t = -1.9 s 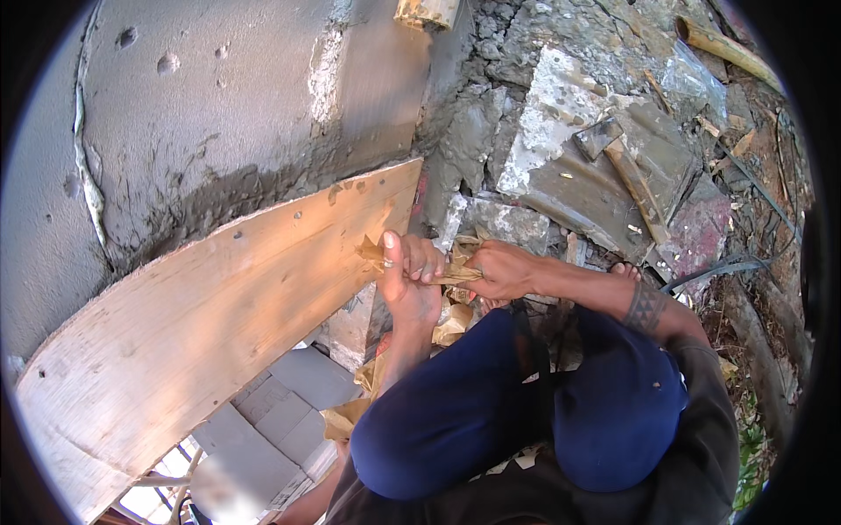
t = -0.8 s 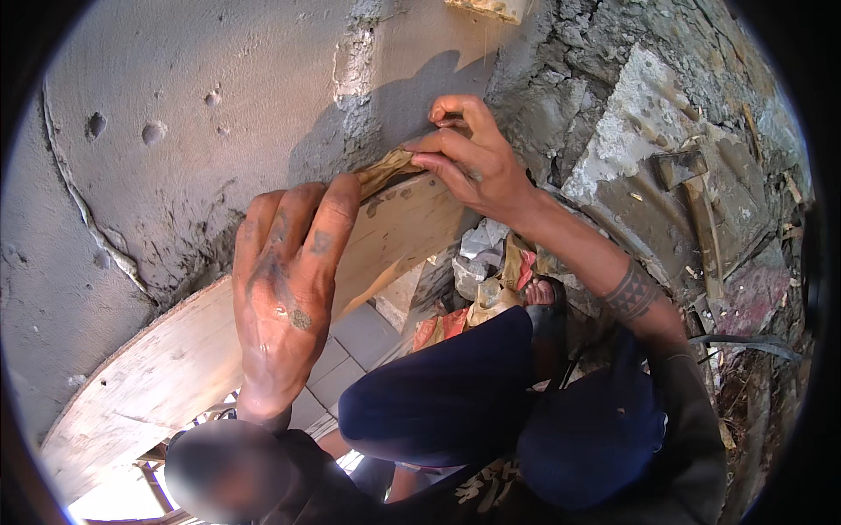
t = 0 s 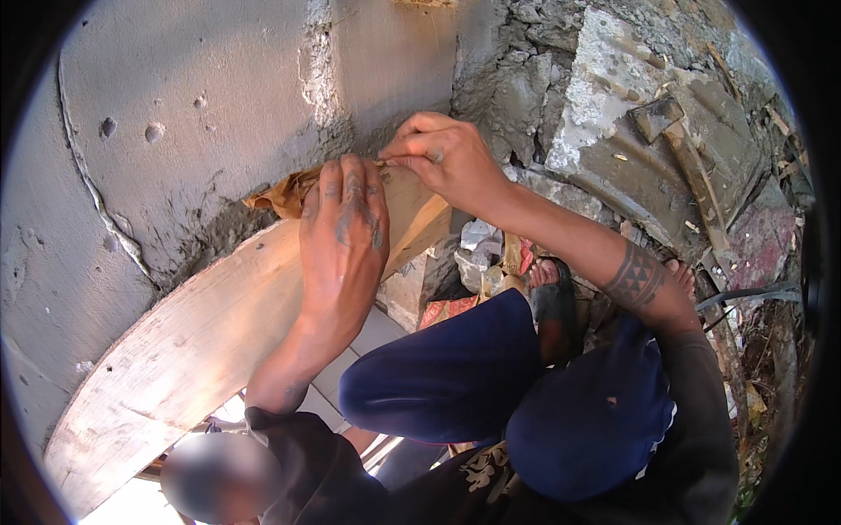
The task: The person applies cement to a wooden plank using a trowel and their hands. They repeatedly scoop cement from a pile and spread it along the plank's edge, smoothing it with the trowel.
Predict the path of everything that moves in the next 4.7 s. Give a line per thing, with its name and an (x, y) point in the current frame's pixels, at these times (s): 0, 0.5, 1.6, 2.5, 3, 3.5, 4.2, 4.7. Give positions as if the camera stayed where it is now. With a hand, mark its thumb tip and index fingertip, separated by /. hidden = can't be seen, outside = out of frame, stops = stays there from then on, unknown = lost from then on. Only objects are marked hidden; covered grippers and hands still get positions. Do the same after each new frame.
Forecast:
twisted brown paper strip: (313, 181) (301, 189) (332, 207) (355, 225) (381, 200) (343, 206) (412, 164) (432, 161)
left hand: (368, 214)/(362, 167) (361, 193)/(357, 168) (321, 212)/(311, 187) (341, 194)/(333, 179) (344, 194)/(332, 184) (388, 178)/(378, 150) (385, 186)/(384, 162) (386, 185)/(381, 158)
right hand: (405, 165)/(393, 163) (396, 205)/(378, 180) (384, 198)/(351, 163) (397, 191)/(346, 165) (418, 150)/(402, 144) (409, 145)/(404, 136) (398, 190)/(391, 151) (432, 148)/(421, 134)

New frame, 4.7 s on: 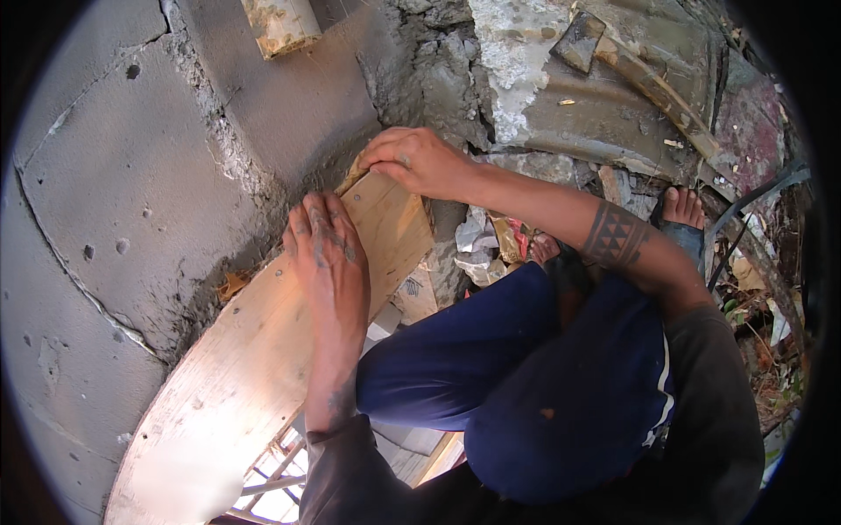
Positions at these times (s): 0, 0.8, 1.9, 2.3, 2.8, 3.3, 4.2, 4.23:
twisted brown paper strip: (344, 185) (232, 280) (271, 254) stops
left hand: (341, 217)/(328, 194) (355, 185)/(343, 163) (363, 171)/(350, 151) (361, 174)/(348, 153) (456, 293)/(445, 252) (354, 386)/(360, 369) (309, 386)/(278, 405) (309, 386)/(278, 405)
right hand: (378, 166)/(363, 156) (384, 179)/(358, 172) (372, 167)/(367, 158) (471, 94)/(443, 75) unknown

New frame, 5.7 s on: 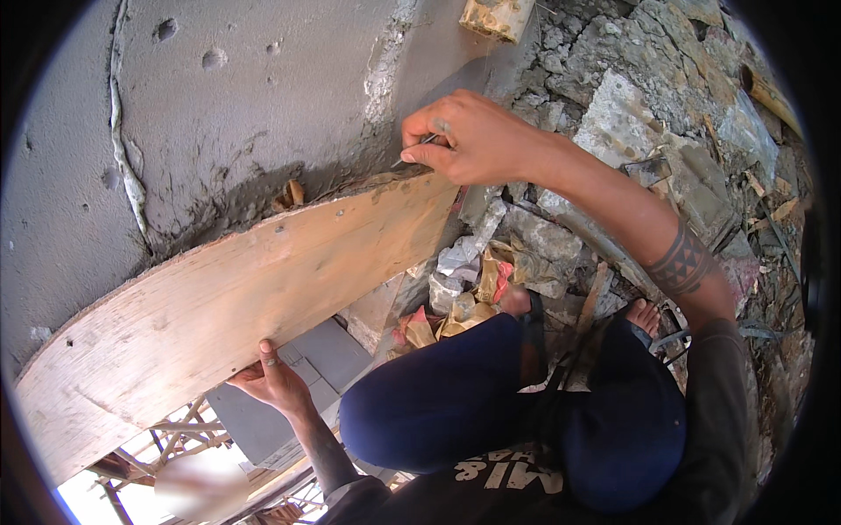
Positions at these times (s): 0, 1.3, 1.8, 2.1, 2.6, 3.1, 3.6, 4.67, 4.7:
metal nail: (414, 151) (406, 150) (409, 176) (402, 181) (433, 163) (438, 158) (442, 153) stops
left hand: (259, 342)/(220, 342) (261, 345)/(223, 343) (263, 361)/(233, 354) (263, 361)/(237, 356) (259, 359)/(242, 358) (257, 365)/(237, 364) (254, 348)/(247, 352) (253, 357)/(237, 358) (253, 358)/(237, 358)
right hand: (414, 157)/(426, 156) (404, 150)/(417, 155) (383, 176)/(402, 180) (382, 179)/(400, 182) (435, 156)/(454, 160) (416, 168)/(438, 168) (437, 143)/(454, 151) (448, 144)/(465, 150) (450, 147)/(467, 153)

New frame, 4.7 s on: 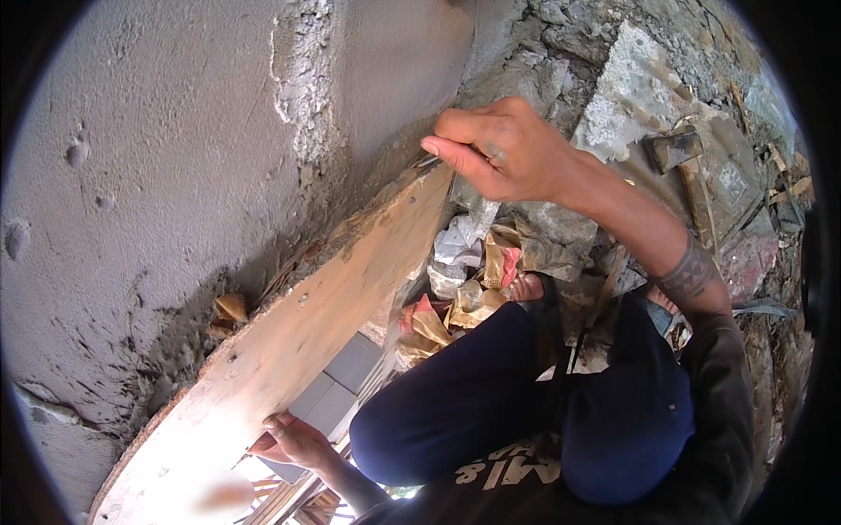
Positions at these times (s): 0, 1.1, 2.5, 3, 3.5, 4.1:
metal nail: (431, 161) (435, 171) hidden (447, 177) (430, 156) (430, 175)
left hand: (261, 420)/(246, 416) (265, 426)/(262, 425) (258, 433)/(241, 429) (267, 445)/(245, 443) (260, 419)/(235, 411) (261, 418)/(253, 417)
right hand: (434, 149)/(458, 152) (438, 161)/(463, 171) (435, 171)/(453, 164) (427, 172)/(440, 175) (425, 154)/(454, 160) (422, 167)/(447, 172)

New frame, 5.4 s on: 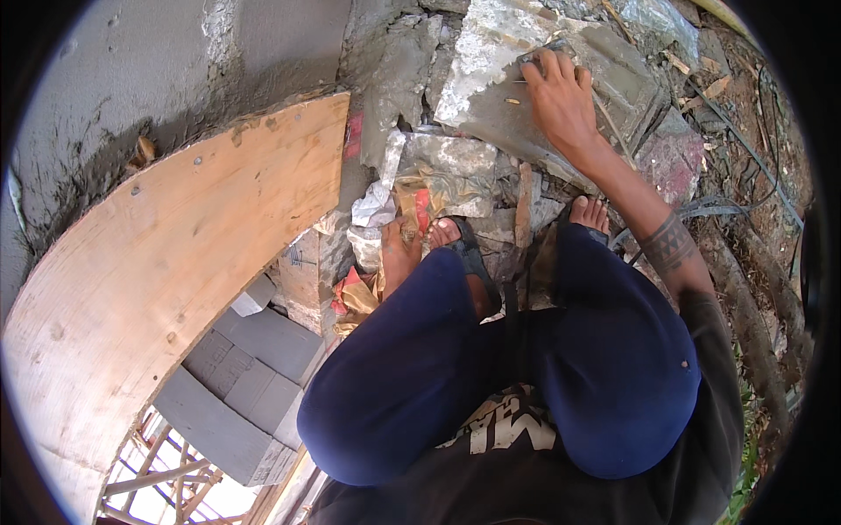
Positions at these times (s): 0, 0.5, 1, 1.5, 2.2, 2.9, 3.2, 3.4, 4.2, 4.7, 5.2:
cement-smeared brown paper scrap: (415, 210) (404, 212) (388, 202) (388, 188) (389, 176) (377, 169) (373, 171) (394, 169) (430, 145) (439, 169) (407, 173)
left hand: (418, 236)/(400, 219) (402, 244)/(397, 230) (411, 236)/(392, 212) (390, 230)/(384, 221) (405, 192)/(405, 165) (376, 179)/(375, 169) (371, 173)/(371, 166) (391, 168)/(397, 161) (418, 174)/(414, 170) (427, 192)/(426, 180) (399, 168)/(402, 165)
right hand: (535, 92)/(532, 78) (445, 217)/(412, 175) (428, 181)/(406, 163) (436, 154)/(420, 144) (420, 184)/(435, 167) (395, 175)/(399, 169) (383, 174)/(398, 178) (404, 171)/(416, 179) (447, 131)/(453, 126) (437, 193)/(443, 167) (412, 182)/(426, 179)

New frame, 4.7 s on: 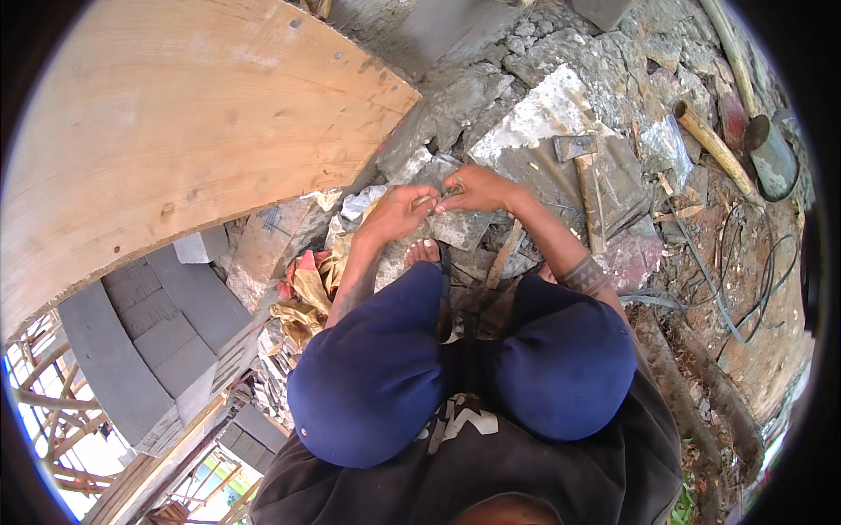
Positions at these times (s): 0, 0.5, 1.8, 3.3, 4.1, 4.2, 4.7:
cement-smeared brown paper scrap: (443, 196) (419, 186) (531, 134) outside outside outside outside
left hand: (434, 208)/(433, 199) (410, 180)/(413, 179) (517, 197)/(497, 123) unknown
right hand: (442, 212)/(452, 194) (428, 193)/(439, 196) (541, 111)/(528, 101) outside (278, 6)/(275, 0) outside (295, 10)/(290, 1)

